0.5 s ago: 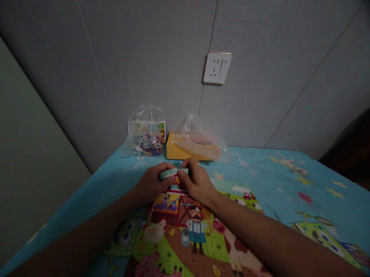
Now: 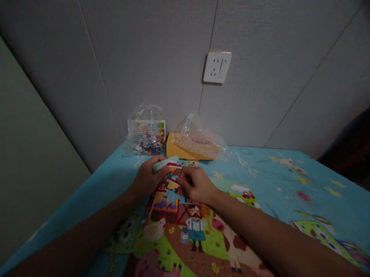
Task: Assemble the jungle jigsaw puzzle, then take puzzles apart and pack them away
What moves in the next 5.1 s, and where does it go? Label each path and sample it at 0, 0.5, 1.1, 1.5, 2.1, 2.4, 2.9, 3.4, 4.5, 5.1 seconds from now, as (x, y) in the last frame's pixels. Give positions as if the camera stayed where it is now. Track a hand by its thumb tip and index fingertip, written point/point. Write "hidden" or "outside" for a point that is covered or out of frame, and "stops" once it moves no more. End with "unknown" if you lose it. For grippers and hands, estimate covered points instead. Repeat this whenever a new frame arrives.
stack of puzzle pieces: (165, 164) (174, 169) (174, 175) (167, 162) (172, 179) (172, 179) (173, 182) (176, 178) (177, 183) (172, 183)
left hand: (169, 166)/(167, 167) (177, 174)/(174, 175) (179, 179)/(175, 179) (170, 166)/(172, 157) (180, 178)/(177, 166) (178, 176)/(174, 166) (180, 171)/(181, 167) (181, 178)/(179, 172) (182, 181)/(180, 175) (178, 181)/(177, 176)
right hand: (179, 182)/(183, 185) (178, 173)/(182, 175) (206, 204)/(195, 190) (197, 198)/(189, 181) (196, 212)/(196, 191) (195, 209)/(198, 195) (184, 177)/(190, 175) (216, 207)/(207, 180) (219, 186)/(210, 181) (212, 175)/(204, 171)

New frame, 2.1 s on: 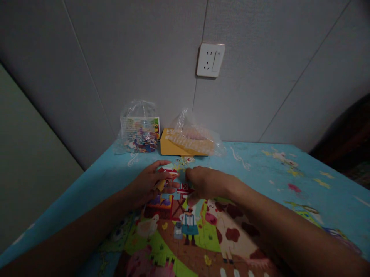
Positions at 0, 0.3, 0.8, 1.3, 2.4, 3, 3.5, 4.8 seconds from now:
stack of puzzle pieces: (166, 175) (165, 176) (166, 179) (169, 175) (170, 179) (165, 180) (176, 181) (184, 205)
left hand: (174, 174)/(171, 163) (172, 173)/(168, 163) (173, 168)/(174, 164) (174, 174)/(173, 168) (175, 177)/(174, 171) (171, 178)/(170, 173) (181, 182)/(179, 171) (188, 207)/(195, 192)
right hand: (189, 208)/(190, 187) (189, 204)/(192, 190) (177, 173)/(184, 171) (209, 201)/(201, 176) (212, 182)/(204, 176) (205, 171)/(198, 167) (177, 155)/(177, 152) (233, 192)/(230, 177)

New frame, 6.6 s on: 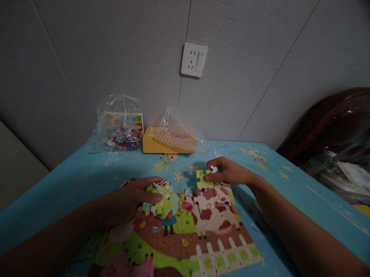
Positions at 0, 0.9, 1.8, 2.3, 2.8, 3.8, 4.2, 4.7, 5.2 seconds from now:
farm jigsaw puzzle: (175, 233) (174, 238) (174, 238) (174, 238) (174, 238) (174, 238) (174, 238) (163, 234) (161, 245)
stack of puzzle pieces: (162, 199) (163, 199) (174, 203) (161, 178) (163, 183) (156, 176) (157, 176) (155, 167) (157, 168)
small bunch of green puzzle pieces: (207, 178) (204, 182) (180, 172) hidden hidden hidden hidden hidden hidden
left hand: (166, 200)/(173, 186) (167, 197)/(172, 186) (185, 208)/(185, 183) (165, 180)/(162, 163) (169, 190)/(170, 173) (160, 184)/(164, 167) (158, 182)/(164, 167) (159, 175)/(158, 164) (159, 176)/(159, 172)
right hand: (204, 180)/(209, 180) (199, 186)/(207, 182) (177, 173)/(183, 176) (167, 188)/(177, 186) (170, 187)/(178, 181) (186, 198)/(194, 184) (184, 210)/(194, 196) (182, 186)/(186, 193) (162, 216)/(164, 198)

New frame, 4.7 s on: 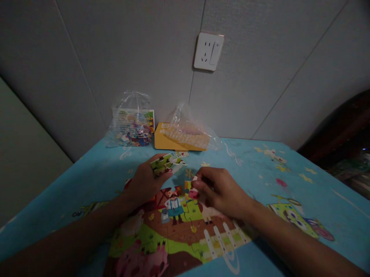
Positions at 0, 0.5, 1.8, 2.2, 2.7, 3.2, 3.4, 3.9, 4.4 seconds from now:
farm jigsaw puzzle: (176, 229) (174, 238) (174, 238) (174, 238) (174, 238) (174, 238) (174, 238) (174, 238) (176, 230)
stack of puzzle pieces: (167, 163) (168, 164) (174, 178) (178, 184) (188, 174) (179, 192) (183, 188) (183, 180) (185, 177)
small bunch of red barn puzzle pieces: hidden hidden hidden hidden hidden hidden hidden (139, 180) (143, 174)
left hand: (171, 171)/(170, 160) (171, 172)/(170, 168) (174, 190)/(175, 156) (165, 201)/(182, 161) (155, 220)/(159, 193) (170, 174)/(172, 184) (161, 170)/(164, 168) (136, 198)/(136, 178) (148, 176)/(151, 168)
right hand: (194, 183)/(198, 190) (174, 211)/(176, 194) (174, 190)/(175, 167) (175, 194)/(173, 175) (180, 184)/(183, 170) (172, 211)/(172, 185) (176, 202)/(178, 181) (179, 190)/(179, 174) (183, 186)/(183, 173)

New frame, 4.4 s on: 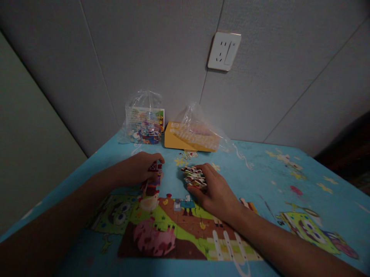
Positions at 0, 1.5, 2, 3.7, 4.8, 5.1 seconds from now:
farm jigsaw puzzle: (186, 229) (230, 237) stops
stack of puzzle pieces: (194, 177) (195, 175) (195, 176) (194, 175) (209, 174) (201, 199)
small bunch of red barn puzzle pieces: (154, 171) (153, 194) (150, 201) (148, 225) (168, 246) (169, 229)
left hand: (158, 173)/(161, 166) (154, 206)/(159, 195) (148, 216)/(155, 195) (151, 234)/(159, 220) (164, 243)/(180, 213) (167, 231)/(183, 199)
right hand: (192, 186)/(193, 173) (194, 184)/(194, 172) (194, 185)/(194, 171) (194, 184)/(194, 172) (204, 188)/(200, 171) (206, 223)/(194, 194)

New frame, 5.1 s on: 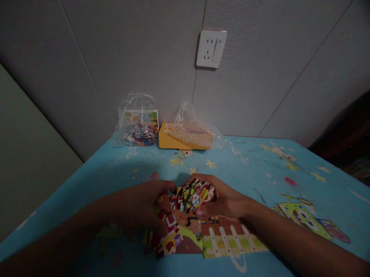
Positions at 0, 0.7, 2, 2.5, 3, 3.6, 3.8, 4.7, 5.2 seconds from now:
stack of puzzle pieces: (194, 197) (204, 175) (191, 180) (186, 179) (187, 176) (183, 178) (183, 178) (160, 164) (159, 162)
small bunch of red barn puzzle pieces: (164, 229) (161, 166) (169, 169) hidden hidden hidden hidden hidden hidden
left hand: (162, 230)/(178, 199) (169, 168)/(163, 161) (175, 168)/(175, 166) (189, 192)/(182, 158) (191, 199)/(183, 155) (188, 196)/(185, 159) (188, 194)/(186, 164) (163, 155)/(159, 154) (171, 180)/(172, 174)
right hand: (198, 220)/(187, 193) (205, 191)/(200, 166) (184, 196)/(186, 173) (181, 197)/(181, 161) (183, 190)/(185, 160) (182, 196)/(182, 159) (182, 194)/(184, 158) (179, 226)/(174, 188) (179, 228)/(180, 199)

